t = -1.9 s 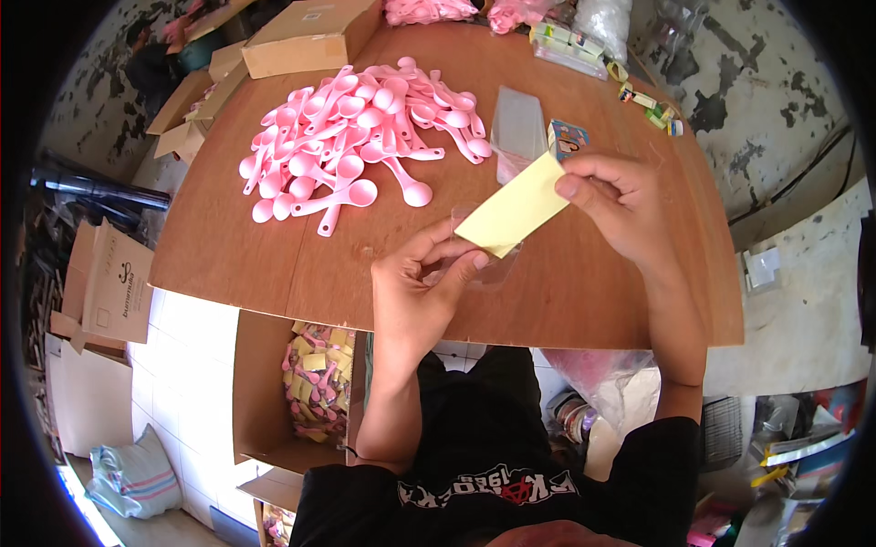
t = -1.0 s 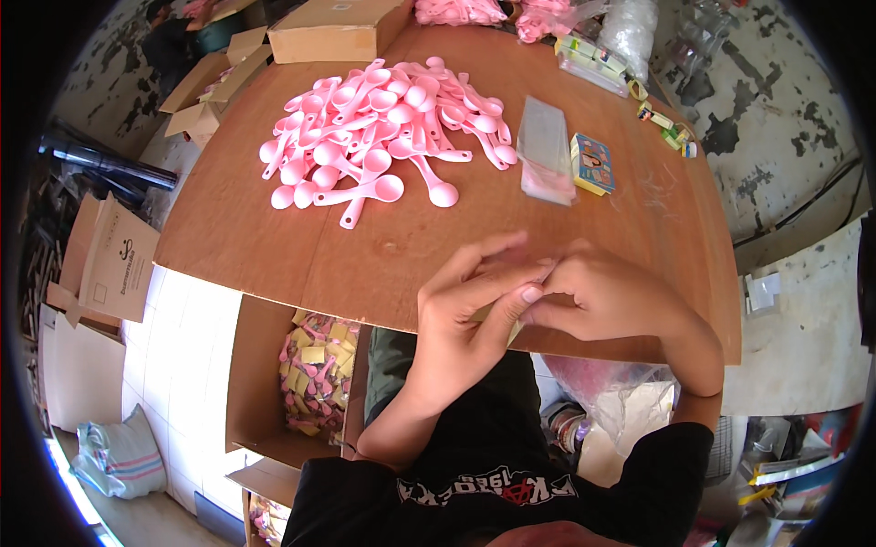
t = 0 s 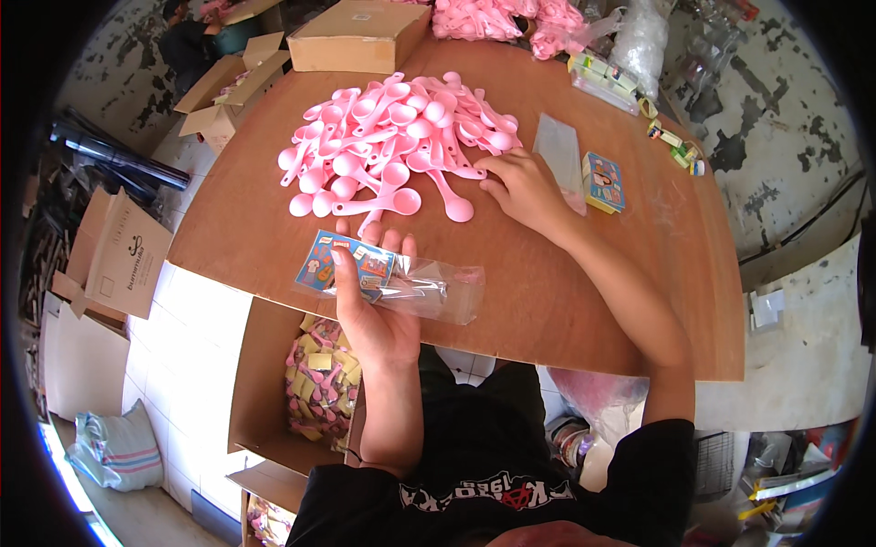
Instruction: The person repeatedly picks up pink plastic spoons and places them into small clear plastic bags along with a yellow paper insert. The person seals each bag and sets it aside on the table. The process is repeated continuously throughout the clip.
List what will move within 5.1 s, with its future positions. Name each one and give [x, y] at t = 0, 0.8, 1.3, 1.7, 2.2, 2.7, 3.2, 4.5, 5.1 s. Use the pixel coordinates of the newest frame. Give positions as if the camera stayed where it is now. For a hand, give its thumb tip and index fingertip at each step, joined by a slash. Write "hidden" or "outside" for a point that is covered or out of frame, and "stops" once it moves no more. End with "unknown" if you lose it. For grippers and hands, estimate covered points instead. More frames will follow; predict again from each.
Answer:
yellow-backed printed paper insert: [345, 265] [342, 260] [403, 265] [415, 266] [433, 261] [468, 260] [578, 206] hidden [512, 296]
small clear plastic bag: [397, 280] [391, 261] [450, 273] [459, 281] [475, 273] [514, 262] [590, 189] [538, 289] [522, 260]
pink plastic spoon: [448, 167] [516, 283] [501, 293] [496, 300] [506, 288] [533, 261] [597, 185] hidden [506, 278]
left hand: [327, 254]/[350, 222] [312, 251]/[336, 221] [383, 249]/[403, 221] [393, 244]/[422, 228] [437, 244]/[466, 233] [430, 244]/[472, 228] [450, 276]/[436, 226] [529, 299]/[550, 259] [488, 264]/[485, 216]
right hand: [487, 181]/[484, 168] [577, 295]/[581, 281] [554, 301]/[563, 288] [550, 313]/[557, 312] [545, 314]/[549, 298] [591, 265]/[598, 250] [621, 143]/[612, 120] [578, 260]/[581, 248] [666, 195]/[664, 185]

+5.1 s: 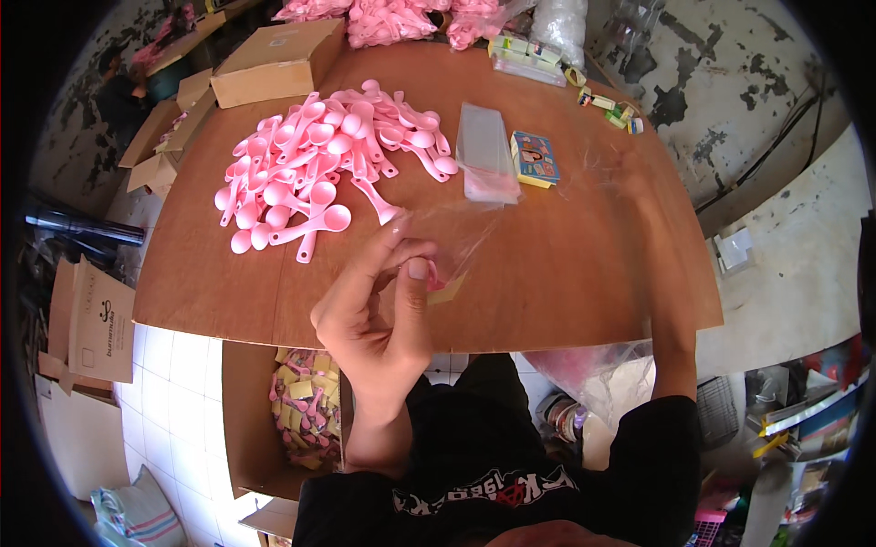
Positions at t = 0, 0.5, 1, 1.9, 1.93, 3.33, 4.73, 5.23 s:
yellow-backed printed paper insert: [443, 290] [500, 257] [475, 276] [481, 303] [480, 305] hidden hidden hidden
small clear plastic bag: [446, 253] [489, 217] [474, 238] [481, 277] [481, 278] hidden hidden hidden
pink plastic spoon: [434, 273] [474, 234] [457, 236] [461, 259] [460, 261] hidden hidden hidden
small clear plastic bag: hidden hidden hidden hidden hidden [483, 155] [429, 238] [445, 261]
yellow-backed printed paper insert: hidden hidden [540, 154] [540, 154] [540, 154] [540, 154] [537, 158] [508, 184]
left hand: [415, 263]/[401, 217] [463, 250]/[374, 175] [470, 249]/[447, 196] [437, 247]/[455, 239] [436, 247]/[454, 240] [388, 415]/[387, 398] [419, 235]/[426, 218] [441, 251]/[448, 249]
right hand: [605, 161]/[602, 151] [500, 222]/[496, 199] [511, 219]/[500, 201] [515, 250]/[502, 247] [515, 251]/[502, 248] [488, 163]/[489, 162] [548, 178]/[550, 171] [557, 164]/[548, 160]

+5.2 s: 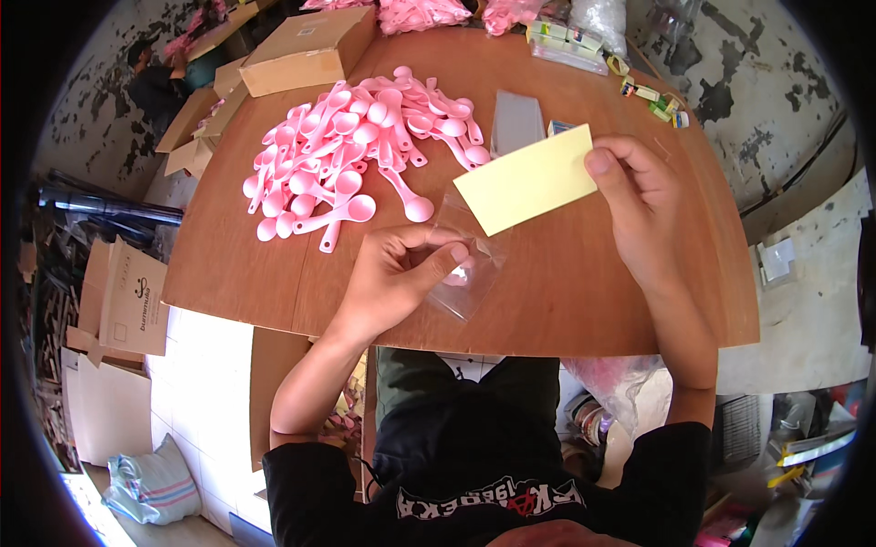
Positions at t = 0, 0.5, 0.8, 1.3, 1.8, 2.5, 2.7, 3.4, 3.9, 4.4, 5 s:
pink plastic spoon: [404, 191] [404, 191] [404, 191] [404, 191] [404, 191] [404, 191] [404, 191] [404, 191] [419, 221] [445, 268] [447, 245]
small clear plastic bag: [463, 260] [462, 275] [447, 280] [446, 276] [464, 270] [510, 278] [529, 276] [385, 280] [340, 297] [345, 283] [358, 283]
yellow-backed printed paper insert: [527, 181] [487, 190] [486, 224] [493, 231] [462, 278] hidden hidden [359, 263] [286, 296] [297, 281] [310, 282]
left hand: [458, 249]/[468, 246] [446, 267]/[456, 260] [447, 271]/[454, 269] [451, 266]/[459, 266] [469, 271]/[474, 268] [492, 287]/[503, 256] [506, 288]/[522, 253] [329, 257]/[381, 231] [287, 280]/[288, 255] [304, 265]/[307, 240] [319, 265]/[319, 235]
right hand: [585, 158]/[576, 153] [536, 157]/[529, 158] [525, 185]/[522, 186] [528, 193]/[524, 194] [499, 254]/[499, 245] [505, 320]/[491, 293] [512, 307]/[498, 287] [445, 312]/[424, 298] [452, 231]/[421, 225] [472, 289]/[471, 249] [470, 274]/[480, 265]

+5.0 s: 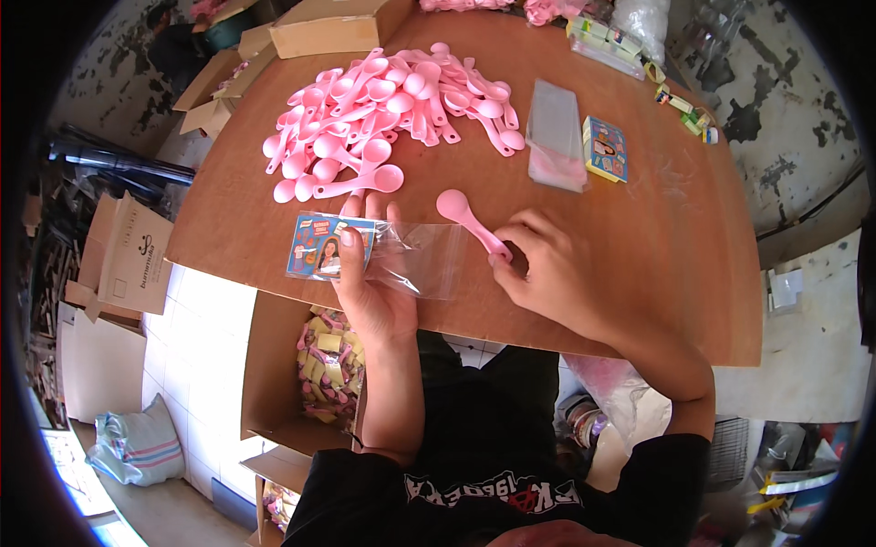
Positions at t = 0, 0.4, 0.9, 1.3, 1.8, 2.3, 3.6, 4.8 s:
pink plastic spoon: [475, 226] [464, 259] [465, 266] [468, 305] [471, 311] [472, 317] [491, 273] [488, 245]
small clear plastic bag: [381, 254] [368, 252] [379, 246] [374, 251] [419, 258] [392, 260] [398, 241] [473, 237]
yellow-backed printed paper insert: [330, 248] [320, 250] [342, 239] [337, 240] [382, 231] [345, 241] [355, 225] [438, 216]
left hand: [343, 230]/[343, 200] [310, 234]/[330, 212] [337, 223]/[366, 195] [343, 227]/[359, 197] [377, 228]/[406, 199] [345, 221]/[361, 203] [330, 204]/[371, 188] [439, 205]/[463, 202]
right hand: [496, 259]/[507, 250] [513, 276]/[506, 266] [518, 281]/[510, 282] [515, 298]/[503, 295] [501, 314]/[498, 309] [515, 319]/[509, 323] [534, 298]/[533, 295] [526, 267]/[523, 266]

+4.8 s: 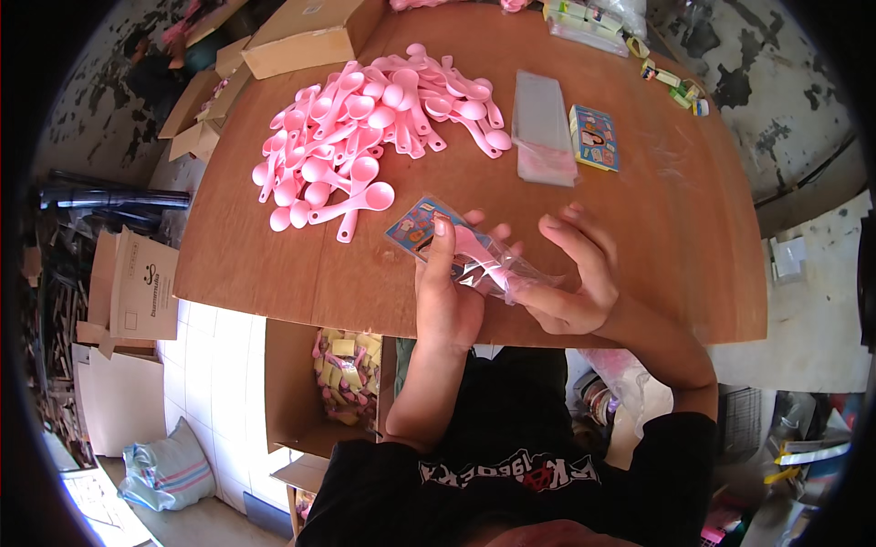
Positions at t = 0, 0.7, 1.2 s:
pink plastic spoon: [482, 256] [563, 231] [526, 255]
small clear plastic bag: [465, 252] [577, 221] [544, 235]
yellow-backed printed paper insert: [430, 232] [590, 250] [530, 293]
left hand: [429, 223]/[454, 214] [507, 238]/[475, 173] [517, 220]/[521, 193]
right hand: [520, 276]/[516, 279] [571, 201]/[563, 193] [558, 206]/[560, 197]

